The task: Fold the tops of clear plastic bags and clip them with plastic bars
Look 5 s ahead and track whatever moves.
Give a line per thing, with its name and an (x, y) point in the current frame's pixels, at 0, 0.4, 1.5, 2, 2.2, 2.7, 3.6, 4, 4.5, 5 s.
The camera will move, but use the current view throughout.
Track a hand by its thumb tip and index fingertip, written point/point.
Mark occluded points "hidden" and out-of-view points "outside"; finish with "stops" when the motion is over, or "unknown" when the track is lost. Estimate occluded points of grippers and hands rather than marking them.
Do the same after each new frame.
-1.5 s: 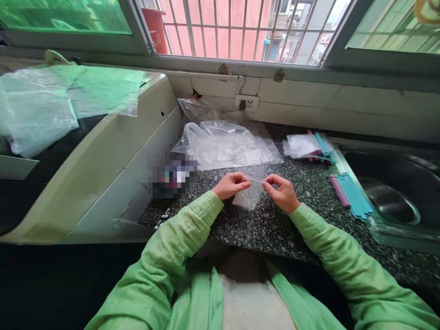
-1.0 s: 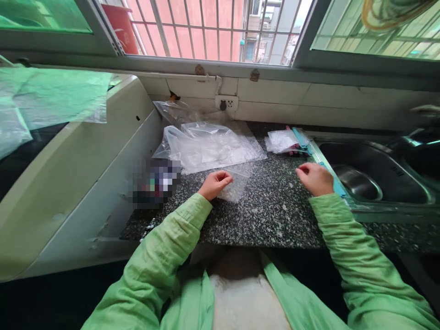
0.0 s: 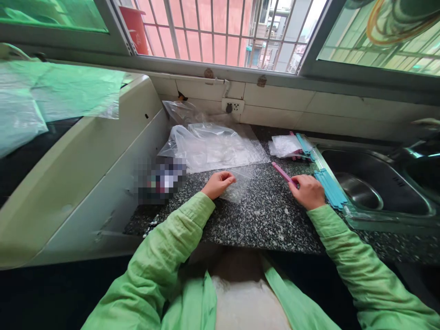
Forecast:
pink plastic sealing clip: (285, 175) (241, 175) (240, 181) stops
left hand: (236, 178)/(235, 183) (233, 179)/(235, 182) (237, 182)/(239, 183) (234, 166)/(236, 185) (234, 166)/(237, 185) (235, 169)/(235, 183) (238, 169)/(236, 184) (237, 168)/(235, 183) (235, 168)/(237, 183) (233, 167)/(237, 183)
right hand: (290, 182)/(291, 181) (253, 182)/(252, 181) (249, 187)/(248, 184) (246, 188)/(247, 188) (246, 187)/(249, 188) (244, 188)/(250, 189) stops

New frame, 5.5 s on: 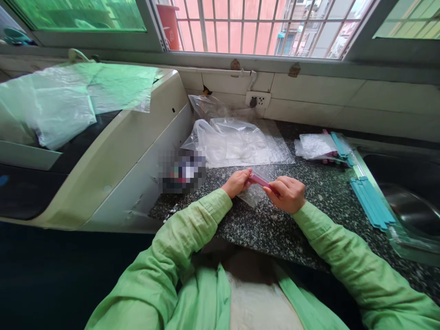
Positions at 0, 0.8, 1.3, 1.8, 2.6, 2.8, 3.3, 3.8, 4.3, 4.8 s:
small clear plastic bag: (254, 191) (253, 189) (251, 187) (248, 185) (245, 183) (245, 183) (244, 182) (243, 182) (245, 183) (247, 184)
pink plastic sealing clip: (261, 182) (261, 180) (261, 179) (263, 178) (270, 178) (272, 179) (273, 178) (274, 177) (275, 179) (275, 181)
left hand: (253, 166)/(255, 182) (251, 164)/(252, 179) (248, 161)/(250, 177) (244, 159)/(247, 174) (239, 157)/(243, 170) (238, 156)/(242, 169) (235, 155)/(240, 168) (234, 155)/(239, 168) (237, 156)/(241, 171) (240, 158)/(244, 173)
right hand: (265, 187)/(271, 190) (268, 186)/(271, 186) (271, 185)/(274, 184) (275, 184)/(276, 183) (280, 182)/(284, 183) (282, 182)/(284, 182) (284, 182)/(286, 181) (285, 180)/(287, 180) (280, 181)/(282, 181) (272, 183)/(274, 181)

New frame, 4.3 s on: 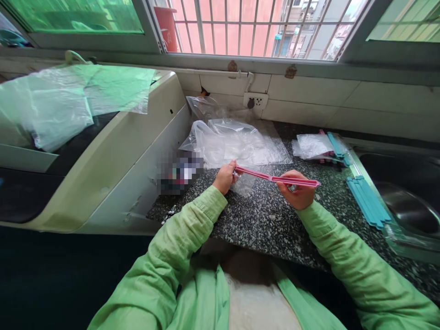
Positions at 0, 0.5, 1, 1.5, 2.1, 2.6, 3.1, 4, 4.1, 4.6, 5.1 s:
pink plastic sealing clip: (273, 179) (273, 181) (284, 172) (275, 178) (272, 181) (272, 180) (270, 181) (266, 179) (264, 178) (260, 176) (258, 175)
left hand: (235, 157)/(240, 171) (238, 158)/(242, 173) (251, 172)/(248, 175) (254, 171)/(249, 178) (251, 167)/(248, 178) (250, 168)/(249, 175) (250, 169)/(248, 174) (251, 170)/(250, 176) stops
right hand: (278, 181)/(280, 181) (270, 183)/(272, 181) (281, 174)/(282, 173) (273, 181)/(273, 179) (270, 184)/(271, 182) (270, 183)/(271, 181) (268, 183)/(270, 182) (272, 184)/(275, 183) (272, 184)/(273, 181) (271, 184)/(270, 178) (269, 184)/(267, 180)

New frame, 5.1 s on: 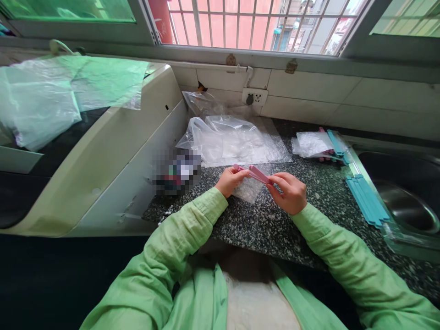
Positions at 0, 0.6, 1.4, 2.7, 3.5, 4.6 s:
pink plastic sealing clip: (257, 174) (255, 175) (255, 175) (254, 176) (255, 179) (261, 190)
left hand: (251, 171)/(249, 176) (253, 172)/(250, 176) (252, 172)/(247, 177) (252, 178)/(250, 179) (253, 171)/(247, 177) (261, 183)/(254, 185)
right hand: (269, 184)/(267, 179) (266, 184)/(265, 180) (266, 184)/(265, 181) (266, 185)/(264, 181) (263, 188)/(264, 185) (263, 185)/(263, 189)

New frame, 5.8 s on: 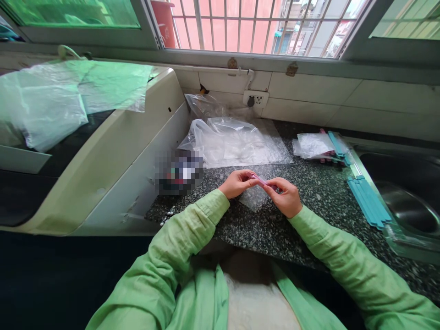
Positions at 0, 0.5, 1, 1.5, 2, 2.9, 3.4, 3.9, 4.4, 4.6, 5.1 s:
small clear plastic bag: (254, 195) (254, 196) (254, 196) (255, 194) (257, 194) (262, 187) (265, 184) (260, 190) (261, 191) (260, 185) (259, 186)
pink plastic sealing clip: (262, 182) (262, 184) (262, 183) (262, 181) (263, 180) (269, 173) (273, 170) (264, 178) (266, 179) (263, 172) (262, 172)
left hand: (262, 181)/(258, 182) (263, 181)/(257, 182) (263, 181)/(256, 183) (262, 179)/(256, 181) (261, 179)/(257, 181) (262, 184)/(251, 189) (263, 186)/(251, 192) (261, 183)/(254, 183) (258, 178)/(251, 182) (255, 172)/(247, 177) (254, 170)/(247, 176)
right hand: (264, 186)/(264, 186) (264, 186)/(264, 187) (263, 186)/(264, 186) (265, 184)/(267, 186) (267, 184)/(268, 185) (276, 178)/(276, 179) (280, 175)/(280, 176) (272, 182)/(272, 183) (268, 183)/(269, 179) (268, 182)/(269, 184) (268, 182)/(270, 186)

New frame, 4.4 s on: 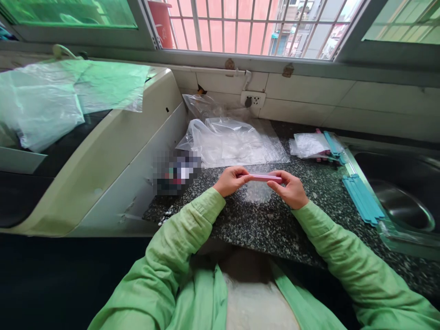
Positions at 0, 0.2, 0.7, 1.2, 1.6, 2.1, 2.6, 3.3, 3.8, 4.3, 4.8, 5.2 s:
small clear plastic bag: (258, 190) (258, 184) (257, 184) (254, 177) (256, 179) (266, 181) (314, 142) (311, 144) stops
pink plastic sealing clip: (264, 178) (261, 171) (259, 170) (254, 164) (256, 169) (276, 171) (329, 135) (328, 140) stops
small clear plastic bag: hidden hidden hidden hidden hidden hidden hidden hidden hidden (244, 156) (252, 161) (260, 175)
left hand: (256, 177)/(249, 181) (253, 171)/(245, 176) (252, 169)/(245, 175) (245, 164)/(240, 170) (248, 168)/(242, 173) (264, 164)/(257, 169) (304, 142)/(297, 145) (302, 150)/(301, 150) (274, 161)/(273, 163) (240, 159)/(237, 157) (247, 164)/(246, 166) (251, 178)/(250, 180)
right hand: (266, 182)/(267, 178) (266, 181)/(267, 183) (266, 181)/(268, 185) (266, 183)/(267, 187) (271, 178)/(273, 176) (282, 177)/(283, 173) (327, 147)/(328, 148) (327, 147)/(330, 151) (320, 145)/(323, 147) (251, 154)/(253, 159) (258, 161)/(259, 165) (267, 176)/(266, 179)

